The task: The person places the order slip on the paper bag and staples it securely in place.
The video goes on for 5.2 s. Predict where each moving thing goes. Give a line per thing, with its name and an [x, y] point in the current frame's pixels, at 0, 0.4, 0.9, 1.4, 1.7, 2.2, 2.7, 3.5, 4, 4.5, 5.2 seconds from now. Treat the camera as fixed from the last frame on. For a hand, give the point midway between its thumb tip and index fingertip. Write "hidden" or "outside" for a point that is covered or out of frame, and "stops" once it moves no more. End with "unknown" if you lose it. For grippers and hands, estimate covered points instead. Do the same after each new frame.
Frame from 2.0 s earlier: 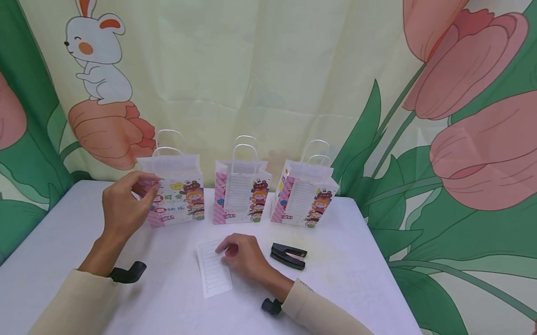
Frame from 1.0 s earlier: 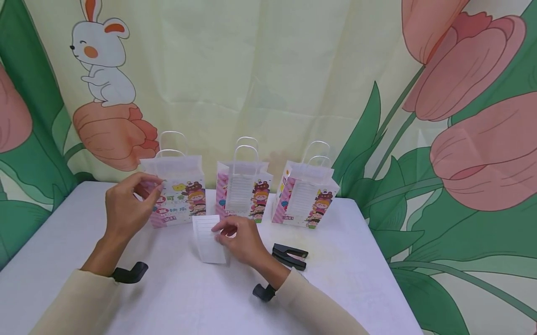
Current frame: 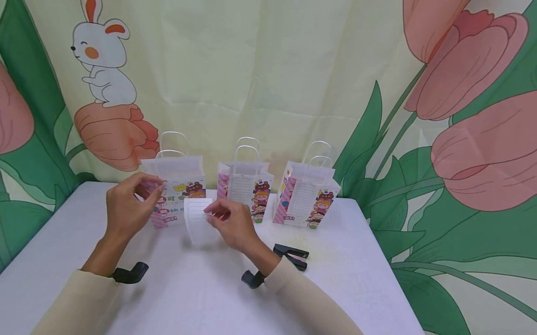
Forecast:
white paper order slip: [199, 221] [192, 213] [183, 205] [180, 204] [179, 204] [178, 203] stops
right hand: [207, 215] [201, 208] [192, 201] [187, 197] [185, 198] [184, 196] [182, 195] [195, 196] [204, 201] [216, 210] [240, 221]

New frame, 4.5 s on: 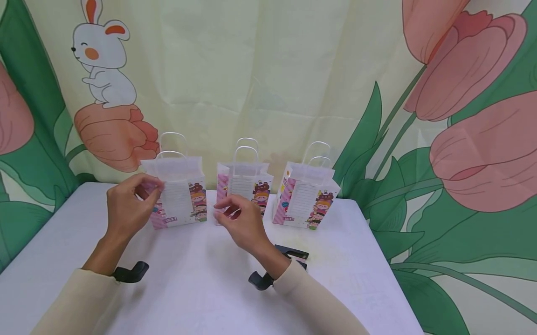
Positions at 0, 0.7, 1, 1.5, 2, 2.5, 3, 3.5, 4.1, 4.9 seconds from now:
black stapler: [293, 256] [293, 256] [293, 256] [293, 256] [293, 256] [282, 256] [283, 252] [282, 251] [281, 255] [274, 254]
right hand: [216, 210] [240, 221] [248, 226] [263, 235] [275, 243] [279, 250] [277, 254] [275, 257] [275, 259] [266, 250]

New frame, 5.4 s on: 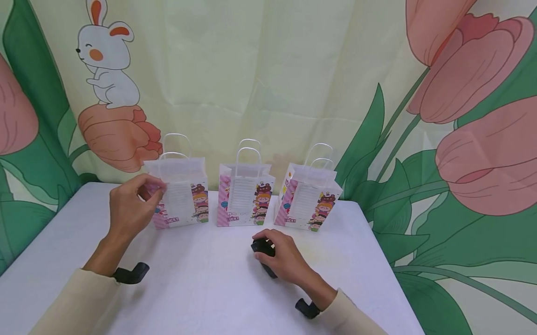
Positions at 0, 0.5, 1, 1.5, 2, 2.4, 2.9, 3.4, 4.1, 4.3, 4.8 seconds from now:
black stapler: [265, 255] [257, 250] [250, 244] [244, 237] [234, 237] [221, 230] [216, 220] [211, 218] [205, 212] [201, 212] [195, 209]
right hand: [256, 247] [247, 241] [242, 234] [236, 230] [228, 225] [215, 218] [209, 210] [201, 214] [196, 207] [188, 209] [179, 208]

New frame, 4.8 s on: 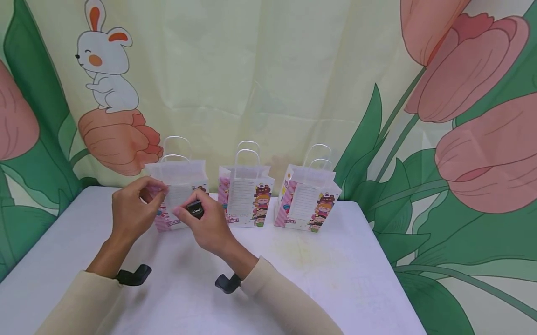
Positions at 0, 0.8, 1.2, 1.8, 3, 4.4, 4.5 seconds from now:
white paper order slip: [178, 200] [175, 207] [174, 207] [177, 205] [173, 209] [168, 214] [167, 214]
black stapler: [195, 210] [196, 195] [195, 188] [196, 177] [185, 175] [179, 174] [179, 173]
right hand: [179, 210] [178, 192] [177, 183] [178, 172] [167, 168] stops

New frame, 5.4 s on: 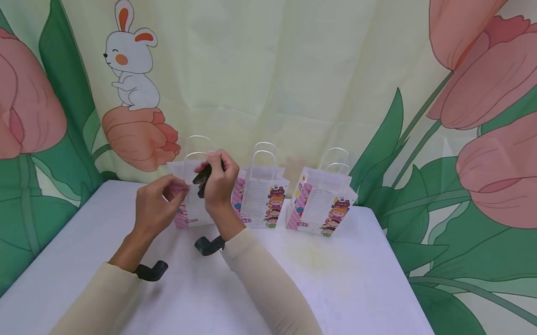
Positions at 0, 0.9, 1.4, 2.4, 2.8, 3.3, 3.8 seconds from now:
black stapler: [206, 177] [222, 179] [205, 169] [213, 210] [234, 244] [247, 265] [248, 269]
right hand: [210, 159] [215, 170] [194, 165] [203, 211] [225, 246] [240, 270] [242, 277]

